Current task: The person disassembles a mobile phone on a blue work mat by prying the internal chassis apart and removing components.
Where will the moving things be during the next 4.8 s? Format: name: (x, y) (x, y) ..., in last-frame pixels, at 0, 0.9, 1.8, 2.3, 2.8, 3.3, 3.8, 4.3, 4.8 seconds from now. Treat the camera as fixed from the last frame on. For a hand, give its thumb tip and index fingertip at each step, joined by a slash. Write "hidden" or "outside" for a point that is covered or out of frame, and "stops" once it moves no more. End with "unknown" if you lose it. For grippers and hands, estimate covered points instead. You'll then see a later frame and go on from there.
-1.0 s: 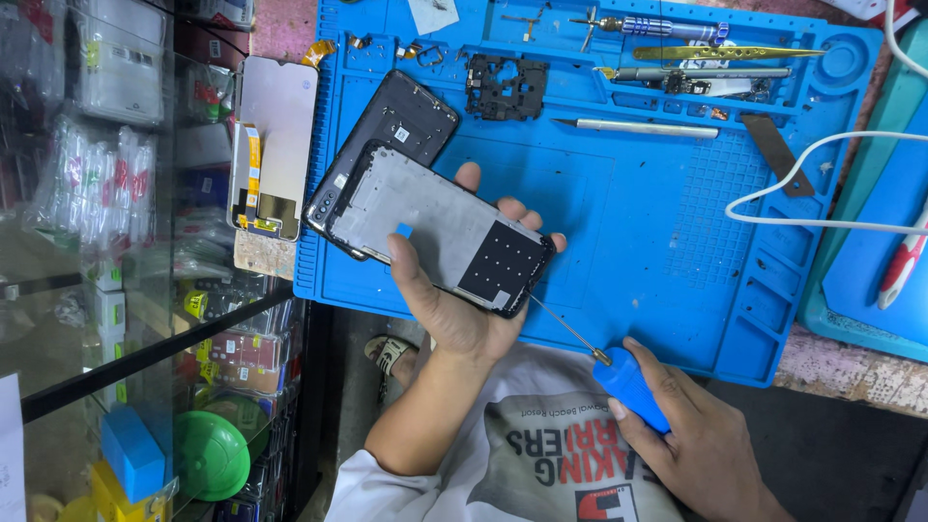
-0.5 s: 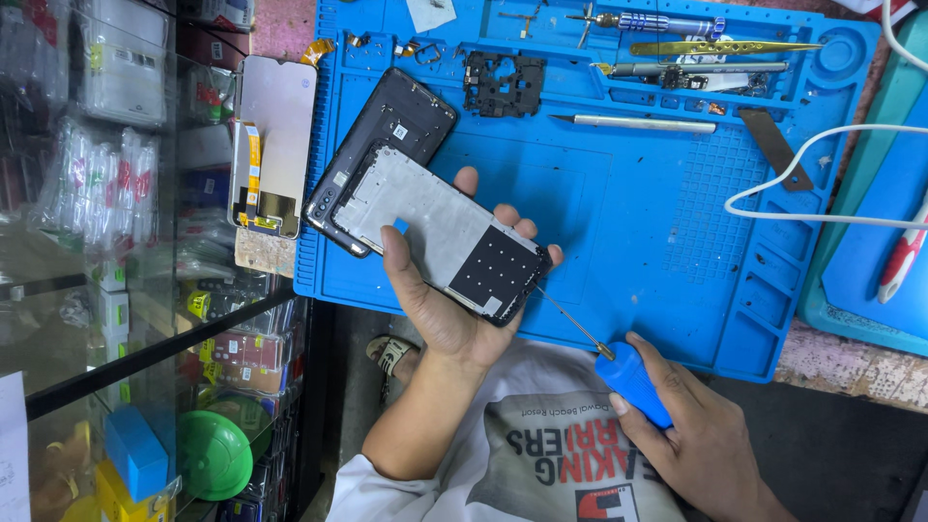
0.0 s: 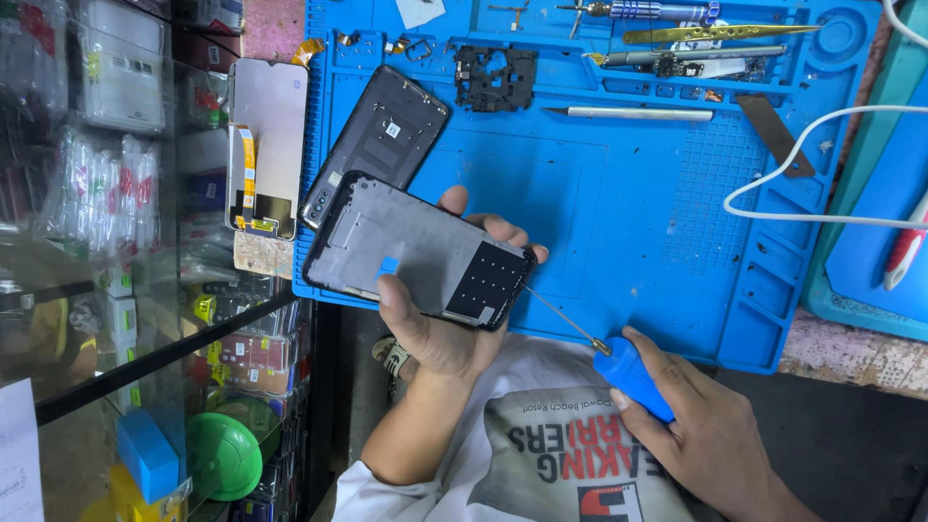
silver and black phone chassis: (420, 252) (415, 261) (498, 250) (510, 217) (485, 184) (488, 186) (574, 203) stops
blue electric glue remover tool: (632, 380) (638, 376) (716, 358) (729, 352) (674, 359) (686, 345) (697, 335) (647, 337) (632, 348)
left hand: (373, 291)/(457, 209) (369, 301)/(457, 213) (528, 274)/(512, 195) (450, 206)/(544, 184) (422, 187)/(512, 153) (430, 194)/(515, 165) (560, 219)/(547, 181) (560, 247)/(565, 229) (530, 246)/(550, 245)
right hand: (616, 400)/(633, 333) (621, 397)/(637, 329) (684, 372)/(718, 305) (704, 365)/(723, 300) (653, 381)/(667, 313) (669, 370)/(687, 304) (678, 354)/(697, 288) (634, 356)/(637, 294) (619, 370)/(619, 307)

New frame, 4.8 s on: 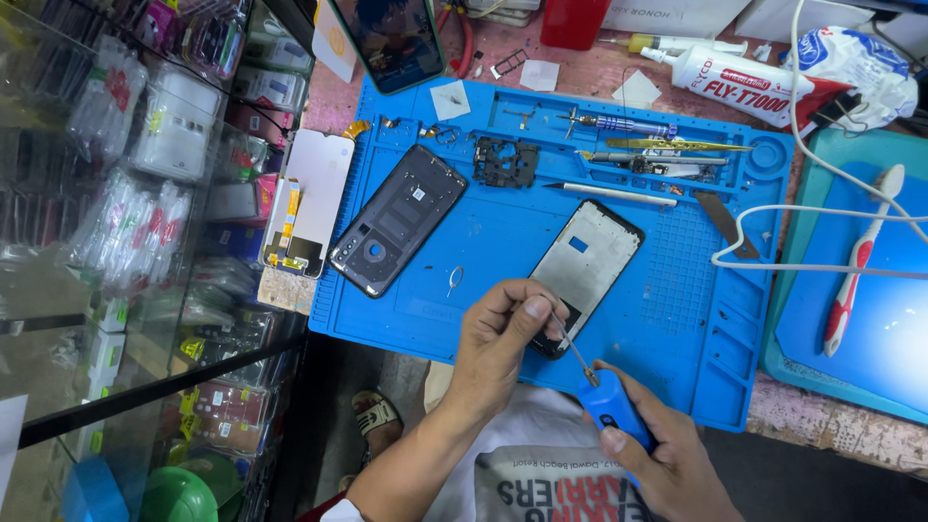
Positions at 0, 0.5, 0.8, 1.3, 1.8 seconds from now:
silver and black phone chassis: (581, 276) (581, 276) (581, 276) (567, 281) (610, 297)
blue electric glue remover tool: (616, 412) (586, 429) (636, 439) (674, 152) (730, 121)
left hand: (537, 302)/(552, 304) (452, 315)/(465, 313) (384, 298)/(404, 319) (563, 351)/(504, 273) (571, 361)/(503, 250)
right hand: (606, 429)/(604, 373) (574, 456)/(597, 386) (622, 464)/(641, 399) (664, 188)/(675, 125) (826, 292)/(871, 280)

